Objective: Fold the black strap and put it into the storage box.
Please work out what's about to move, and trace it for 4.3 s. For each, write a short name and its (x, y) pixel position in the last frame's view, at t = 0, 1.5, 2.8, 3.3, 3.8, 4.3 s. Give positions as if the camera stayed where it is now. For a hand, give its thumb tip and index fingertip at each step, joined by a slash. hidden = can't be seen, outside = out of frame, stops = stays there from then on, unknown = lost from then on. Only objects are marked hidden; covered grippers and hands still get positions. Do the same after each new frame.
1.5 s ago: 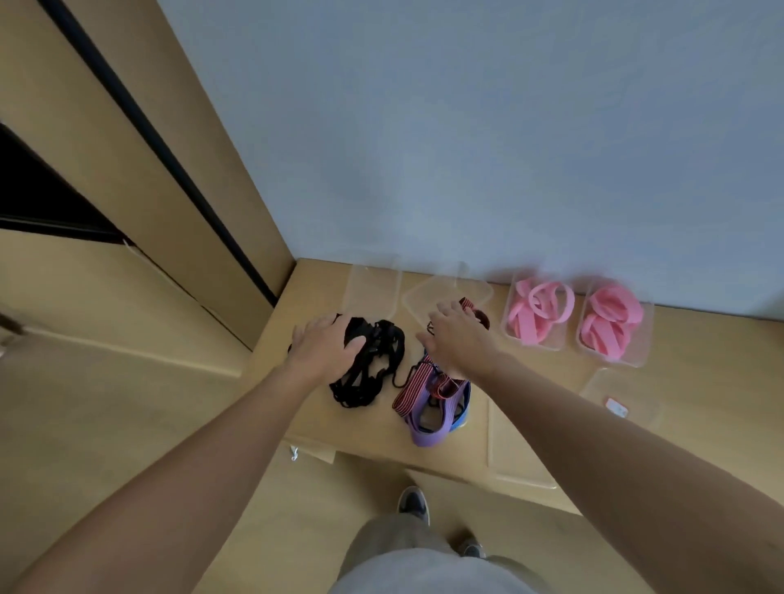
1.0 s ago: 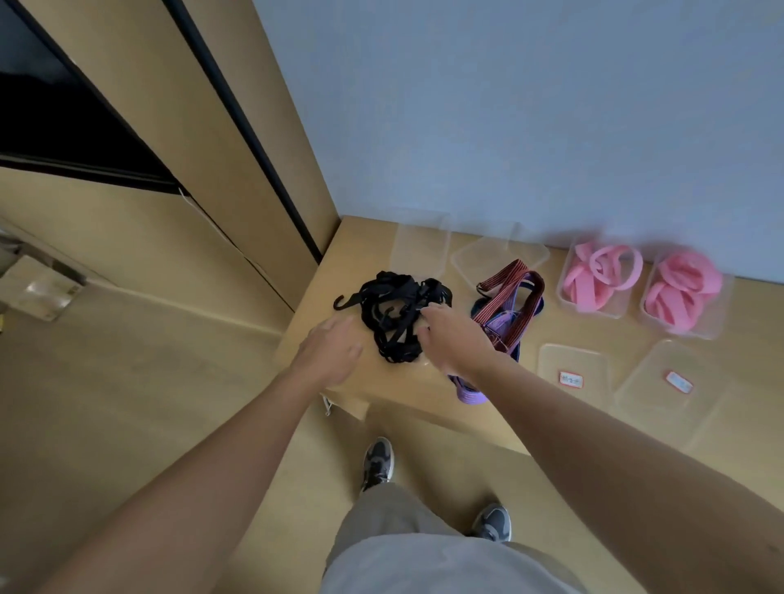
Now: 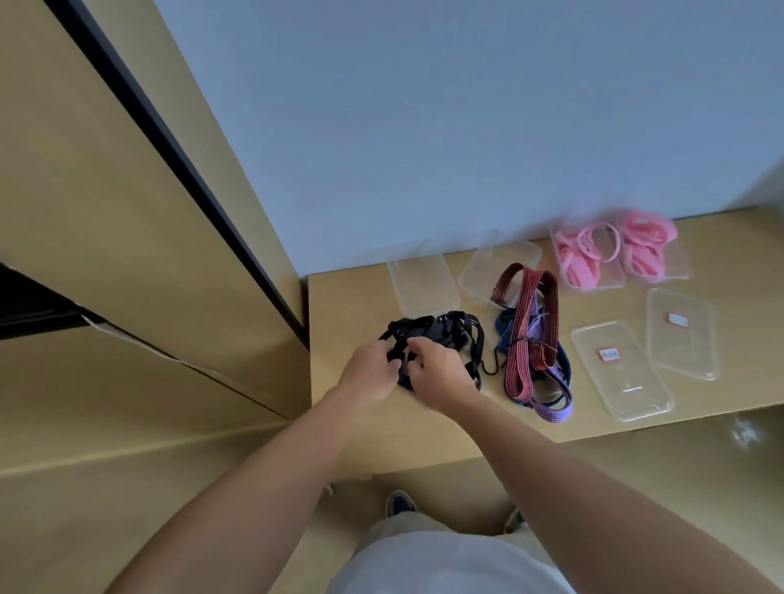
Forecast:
black strap with hooks: (436, 337) (477, 231) (506, 217) (486, 213) (464, 174) (462, 204)
left hand: (392, 359)/(392, 365) (451, 123)/(469, 167) (489, 12)/(499, 70) (439, 39)/(437, 97) (441, 40)/(445, 62) (420, 109)/(447, 76)
right hand: (419, 360)/(409, 346) (467, 114)/(444, 121) (495, 162)/(483, 175) (487, 113)/(469, 194) (480, 89)/(483, 184) (472, 11)/(460, 153)

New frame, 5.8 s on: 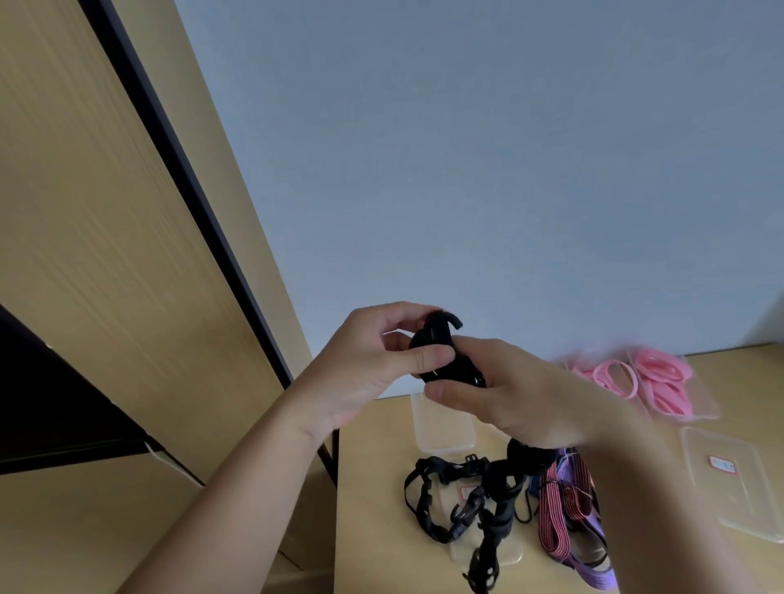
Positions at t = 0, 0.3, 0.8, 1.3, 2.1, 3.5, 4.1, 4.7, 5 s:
black strap with hooks: (459, 374) (459, 352) (450, 330) (443, 317) (495, 374) (440, 291) (432, 320) (472, 348) (437, 333)
left hand: (454, 352)/(455, 317) (433, 330)/(431, 312) (430, 311)/(431, 289) (421, 295)/(412, 308) (444, 359)/(458, 346) (419, 263)/(418, 266) (428, 304)/(432, 303) (427, 317)/(449, 319) (406, 310)/(424, 316)
right hand: (429, 383)/(440, 388) (431, 335)/(440, 359) (476, 302)/(474, 354) (438, 340)/(453, 378) (461, 331)/(471, 306) (454, 311)/(434, 284) (424, 330)/(433, 343) (437, 280)/(432, 324) (417, 345)/(415, 381)

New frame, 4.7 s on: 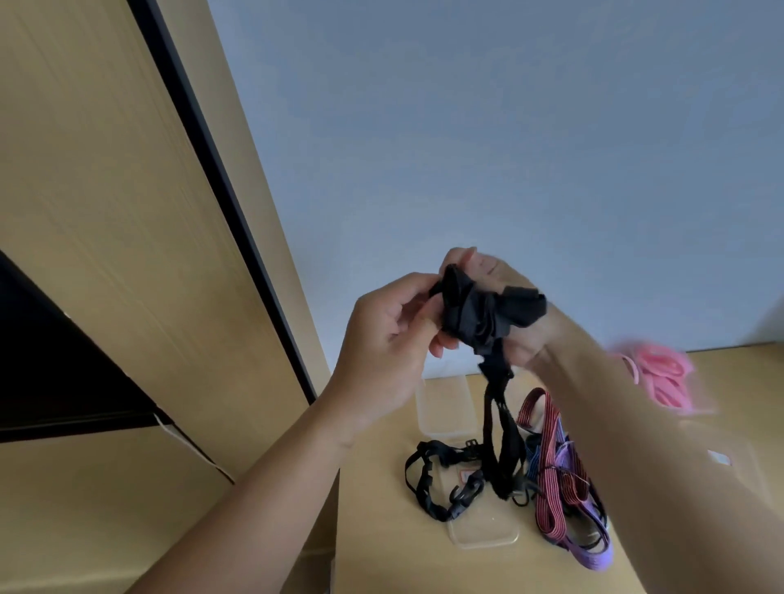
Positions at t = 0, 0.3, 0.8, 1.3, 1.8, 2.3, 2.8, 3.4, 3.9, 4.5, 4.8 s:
black strap with hooks: (484, 325) (449, 312) (415, 317) (441, 365) (414, 307) (402, 304) (384, 288) (386, 298) (404, 290) (398, 311) (403, 330)
left hand: (441, 295)/(463, 297) (420, 288)/(437, 295) (386, 299)/(399, 299) (414, 343)/(435, 354) (394, 302)/(407, 308) (380, 307)/(392, 303) (366, 293)/(376, 285) (367, 322)/(373, 307) (365, 294)/(380, 283) (353, 305)/(367, 300) (367, 320)/(381, 318)
right hand: (454, 256)/(446, 301) (428, 325)/(425, 358) (415, 382)/(453, 392) (451, 289)/(472, 303) (426, 337)/(423, 407) (424, 366)/(431, 321) (414, 387)/(406, 369) (425, 361)/(412, 368) (425, 298)/(433, 345) (428, 351)/(420, 353) (426, 367)/(440, 387)

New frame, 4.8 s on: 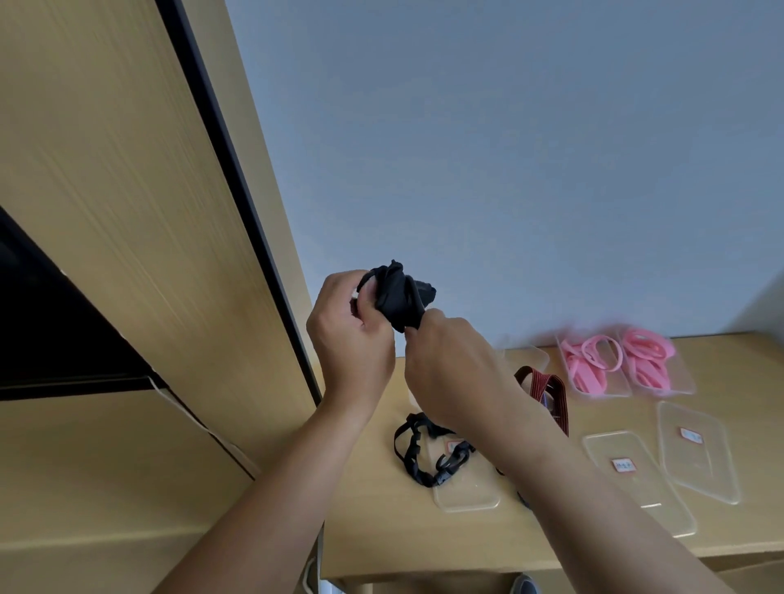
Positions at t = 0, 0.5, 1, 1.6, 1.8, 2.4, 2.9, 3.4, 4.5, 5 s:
black strap with hooks: (399, 295) (407, 295) (448, 305) (503, 282) (519, 279) (498, 265) (508, 293) (486, 309) (477, 288) (470, 291)
left hand: (364, 285)/(378, 283) (375, 287)/(388, 294) (424, 294)/(433, 304) (474, 274)/(482, 288) (487, 274)/(498, 283) (462, 261)/(472, 269) (466, 280)/(473, 286) (464, 300)/(461, 304) (479, 259)/(481, 297) (456, 286)/(448, 273)
right hand: (420, 333)/(433, 350) (419, 332)/(427, 321) (466, 326)/(462, 329) (535, 292)/(529, 303) (549, 280)/(545, 300) (509, 317)/(509, 313) (525, 293)/(527, 287) (501, 274)/(495, 292) (528, 247)/(499, 268) (510, 288)/(477, 302)

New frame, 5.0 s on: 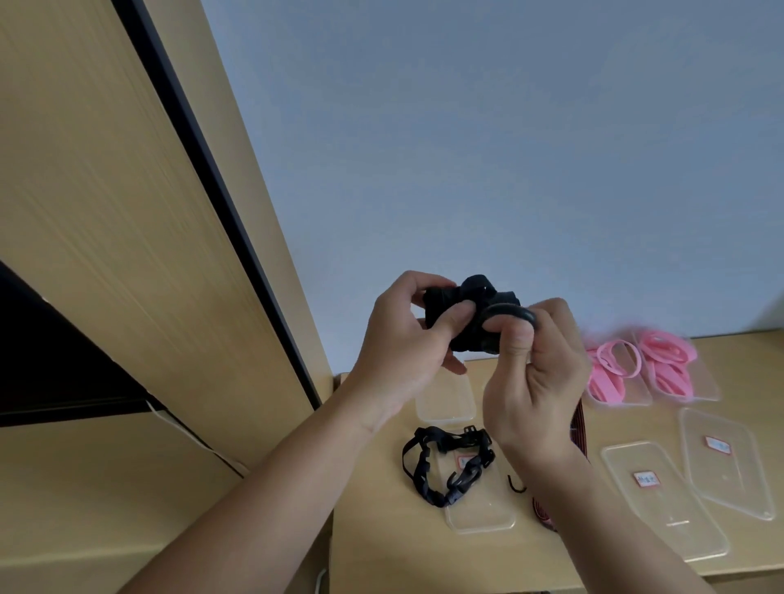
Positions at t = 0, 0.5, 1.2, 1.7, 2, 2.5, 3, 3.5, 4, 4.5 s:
black strap with hooks: (478, 312) (469, 312) (466, 331) (445, 323) (435, 330) (442, 335) (427, 337) (430, 365) (428, 374) (436, 366)
left hand: (462, 305)/(453, 290) (438, 325)/(446, 295) (434, 320)/(460, 320) (450, 317)/(442, 275) (435, 326)/(440, 277) (434, 330)/(446, 272) (400, 282)/(423, 301) (430, 317)/(426, 350) (412, 297)/(420, 314) (431, 290)/(427, 323)
right hand: (524, 311)/(486, 325) (508, 274)/(510, 327) (477, 275)/(512, 322) (482, 257)/(493, 312) (473, 269)/(479, 323) (469, 262)/(483, 317) (468, 274)/(459, 329) (494, 297)/(469, 342) (453, 294)/(471, 353) (461, 303)/(455, 350)

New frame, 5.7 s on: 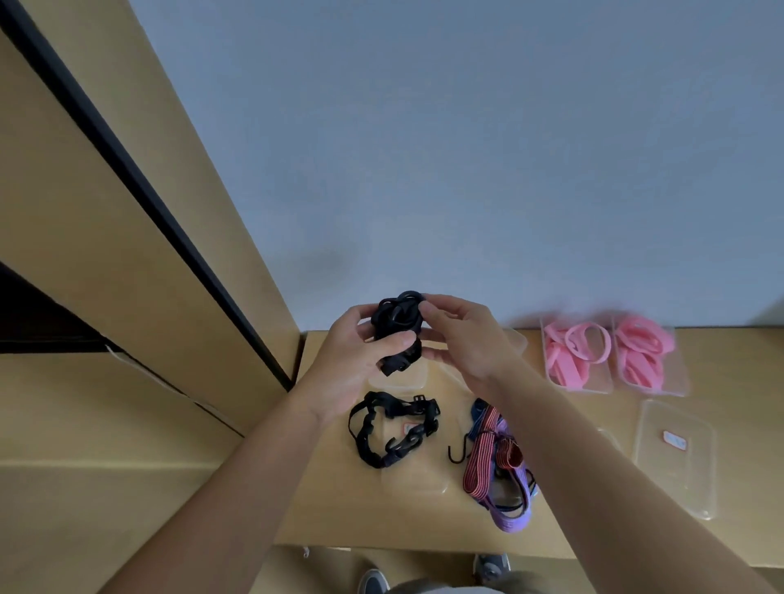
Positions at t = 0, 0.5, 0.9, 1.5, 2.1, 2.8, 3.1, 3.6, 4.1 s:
black strap with hooks: (393, 427) (393, 427) (393, 427) (393, 427) (393, 427) (393, 427) (393, 427) (394, 425) (391, 406)
left hand: (412, 337)/(393, 308) (409, 346)/(397, 323) (395, 347)/(392, 333) (401, 341)/(394, 334) (402, 340)/(393, 329) (387, 391)/(372, 354) (379, 441)/(370, 419) (382, 471)/(378, 475) (387, 400)/(385, 399)
right hand: (423, 304)/(411, 300) (419, 322)/(417, 319) (405, 358)/(387, 333) (401, 355)/(399, 344) (410, 347)/(404, 354) (426, 380)/(432, 361) (427, 421)/(431, 422) (405, 466)/(404, 461) (392, 401)/(391, 394)

